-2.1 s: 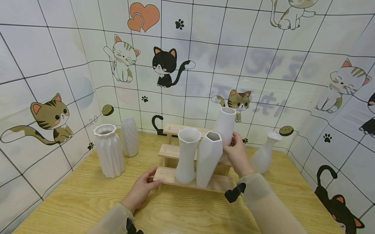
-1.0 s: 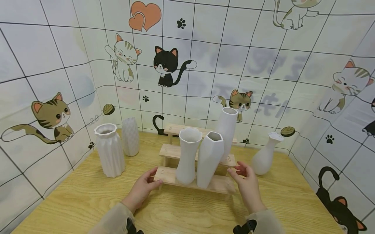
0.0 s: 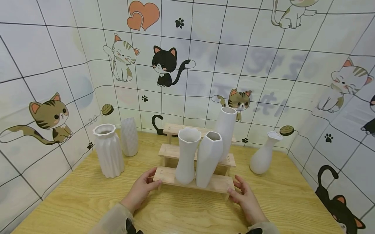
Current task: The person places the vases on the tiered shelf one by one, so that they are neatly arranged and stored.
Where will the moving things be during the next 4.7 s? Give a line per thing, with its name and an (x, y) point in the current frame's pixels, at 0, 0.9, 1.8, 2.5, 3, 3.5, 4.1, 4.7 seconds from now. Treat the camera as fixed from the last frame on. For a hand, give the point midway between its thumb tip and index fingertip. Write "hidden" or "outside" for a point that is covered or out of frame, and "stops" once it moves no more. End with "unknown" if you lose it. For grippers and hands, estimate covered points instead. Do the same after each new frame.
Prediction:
left hand: (163, 174) (162, 173) (160, 172) (149, 166) (126, 162) (117, 164) (110, 159) (109, 149)

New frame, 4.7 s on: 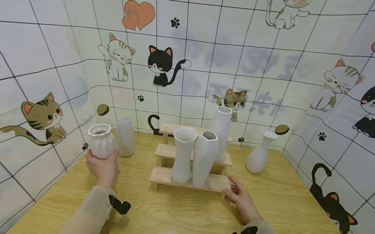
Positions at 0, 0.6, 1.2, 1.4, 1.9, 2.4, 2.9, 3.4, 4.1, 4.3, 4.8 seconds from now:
white ribbed vase with wide ruffled rim: (104, 148) (103, 148) (104, 149) (104, 149) (108, 149) (116, 147) (128, 139) (143, 132) (158, 127) (161, 127) (169, 125)
left hand: (104, 149) (106, 148) (105, 150) (105, 150) (112, 149) (120, 146) (134, 138) (146, 132) (161, 127) unknown

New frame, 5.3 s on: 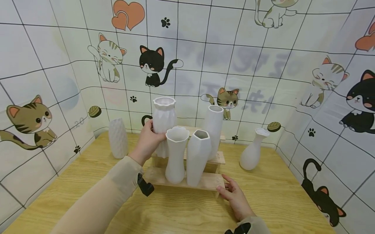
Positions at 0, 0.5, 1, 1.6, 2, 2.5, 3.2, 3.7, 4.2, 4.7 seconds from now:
left hand: (168, 127) (170, 126) (171, 128) (170, 128) (170, 134) (171, 134) (169, 135) (155, 137) (134, 137) (116, 137)

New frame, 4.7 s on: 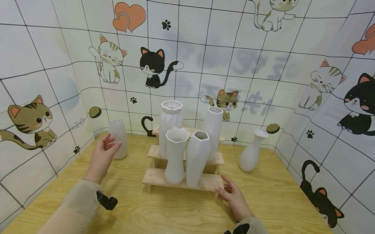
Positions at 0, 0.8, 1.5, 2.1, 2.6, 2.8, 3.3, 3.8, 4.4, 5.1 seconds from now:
left hand: (116, 137) (107, 138) (112, 136) (116, 135) (118, 135) (119, 136) (120, 136) (121, 136) (122, 137) (124, 133)

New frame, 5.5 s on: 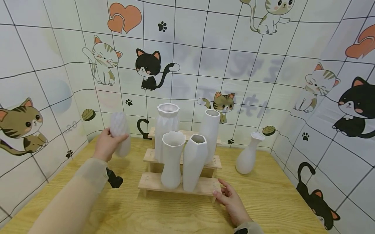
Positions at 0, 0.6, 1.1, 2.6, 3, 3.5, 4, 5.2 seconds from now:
white diamond-textured vase: (120, 134) (125, 126) (128, 117) (149, 106) (152, 107) (156, 105) (160, 102) (161, 102)
left hand: (123, 131) (128, 123) (132, 115) (153, 106) (156, 106) (159, 106) stops

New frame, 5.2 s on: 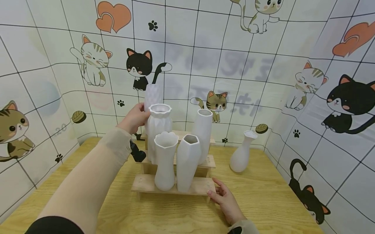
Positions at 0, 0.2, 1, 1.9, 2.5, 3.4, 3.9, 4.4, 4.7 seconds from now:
left hand: (153, 108) (153, 108) (153, 107) (130, 123) (129, 151) (138, 177) (140, 181) stops
right hand: (213, 184) (213, 184) (213, 184) (213, 184) (213, 184) (213, 183) (214, 184) (232, 171) (240, 162)

